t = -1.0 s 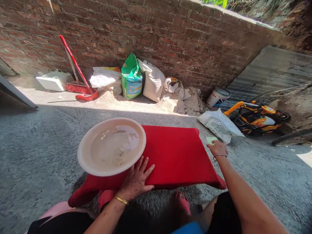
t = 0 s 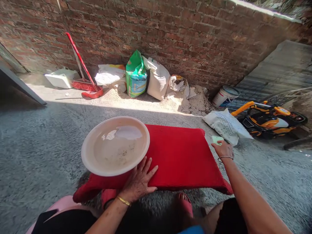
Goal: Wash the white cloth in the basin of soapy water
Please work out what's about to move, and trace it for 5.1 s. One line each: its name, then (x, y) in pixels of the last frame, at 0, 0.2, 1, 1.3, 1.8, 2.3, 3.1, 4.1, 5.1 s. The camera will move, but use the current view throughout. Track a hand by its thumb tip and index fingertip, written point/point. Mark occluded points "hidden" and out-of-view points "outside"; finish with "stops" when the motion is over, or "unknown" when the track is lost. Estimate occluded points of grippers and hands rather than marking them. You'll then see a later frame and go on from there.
pale green scrub brush: (217, 140) (186, 129) (207, 136) (159, 146) (171, 151) (184, 158) (147, 168) (141, 171) (170, 167)
left hand: (154, 187)/(157, 167) (153, 188)/(157, 167) (154, 188)/(157, 167) (155, 185)/(153, 175) (146, 176)/(143, 181) (146, 179)/(142, 184) (138, 180)/(140, 173) (133, 176)/(136, 181) (136, 185)/(137, 186)
right hand: (209, 142)/(214, 141) (182, 134)/(185, 131) (202, 142)/(206, 140) (156, 152)/(161, 149) (163, 155)/(170, 154) (177, 164)/(183, 163) (149, 164)/(152, 162) (145, 169)/(148, 165) (166, 174)/(171, 163)

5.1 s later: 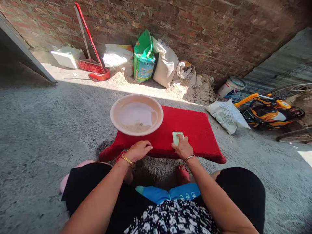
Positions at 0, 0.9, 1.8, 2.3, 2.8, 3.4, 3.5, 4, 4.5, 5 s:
pale green scrub brush: (178, 138) (195, 149) (210, 157) (181, 155) (211, 157) (252, 164) (240, 153) (179, 129) (211, 129) (211, 128)
left hand: (152, 147)/(152, 149) (160, 137)/(160, 137) (160, 137)/(159, 134) (160, 137)/(159, 134) (160, 137)/(159, 134) (159, 137)/(159, 135) (159, 137)/(159, 135) (158, 137)/(159, 134) (160, 137)/(160, 135) (169, 138)/(169, 130)
right hand: (174, 142)/(178, 136) (195, 157)/(196, 148) (207, 162)/(213, 152) (181, 158)/(185, 153) (205, 158)/(213, 157) (241, 156)/(250, 162) (231, 149)/(238, 151) (179, 136)/(179, 129) (207, 134)/(210, 129) (209, 132)/(210, 128)

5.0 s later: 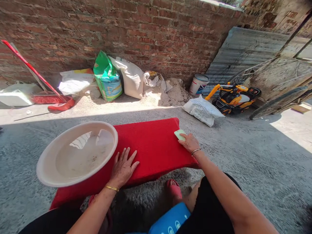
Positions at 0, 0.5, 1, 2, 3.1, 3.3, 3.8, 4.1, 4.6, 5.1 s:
pale green scrub brush: (180, 135) (160, 134) (190, 127) (145, 124) (148, 115) (117, 123) (159, 120) (168, 113) (125, 135) (183, 127)
right hand: (179, 141)/(180, 135) (161, 139)/(160, 132) (187, 130)/(189, 130) (144, 127)/(147, 125) (148, 117)/(150, 116) (117, 124)/(119, 124) (158, 119)/(159, 122) (167, 116)/(168, 115) (123, 140)/(127, 136) (180, 131)/(185, 130)

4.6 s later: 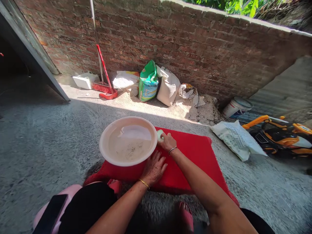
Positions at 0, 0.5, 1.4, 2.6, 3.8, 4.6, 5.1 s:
pale green scrub brush: (160, 136) (221, 150) (180, 153) (196, 174) (189, 170) (182, 159) (223, 173)
left hand: (165, 164)/(165, 158) (165, 165)/(166, 160) (154, 182)/(154, 181) (165, 205)/(165, 202) (141, 180)/(146, 166) (143, 181)/(151, 166) (143, 182)/(152, 167)
right hand: (158, 141)/(160, 137) (217, 153)/(222, 153) (175, 156)/(181, 155) (190, 176)/(198, 180) (185, 179)/(191, 176) (180, 167)/(184, 163) (216, 175)/(222, 174)

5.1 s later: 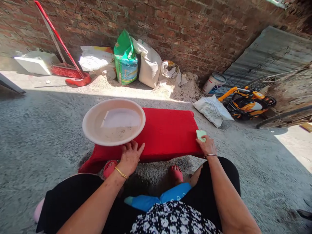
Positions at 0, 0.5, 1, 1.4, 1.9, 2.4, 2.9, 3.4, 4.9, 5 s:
pale green scrub brush: (201, 136) (149, 128) (201, 130) (150, 126) (198, 127) (156, 124) (192, 126) (161, 121) (181, 122) (172, 121)
right hand: (196, 138)/(201, 137) (148, 135)/(150, 129) (196, 132)/(201, 132) (147, 132)/(150, 128) (193, 130)/(198, 130) (153, 130)/(156, 126) (187, 128)/(192, 128) (159, 127)/(162, 123) (177, 126)/(181, 125) (168, 125)/(172, 124)

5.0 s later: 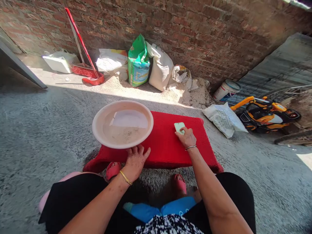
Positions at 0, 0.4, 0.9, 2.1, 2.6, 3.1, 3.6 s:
pale green scrub brush: (180, 128) (172, 123) hidden (211, 124) (179, 160) (184, 168) (156, 137)
left hand: (140, 156)/(149, 148) (141, 155)/(149, 148) (142, 156)/(149, 149) (142, 159)/(147, 149) (172, 174)/(176, 151) (183, 177)/(187, 155) (157, 144)/(155, 135)
right hand: (176, 132)/(180, 130) (171, 127)/(174, 126) unknown

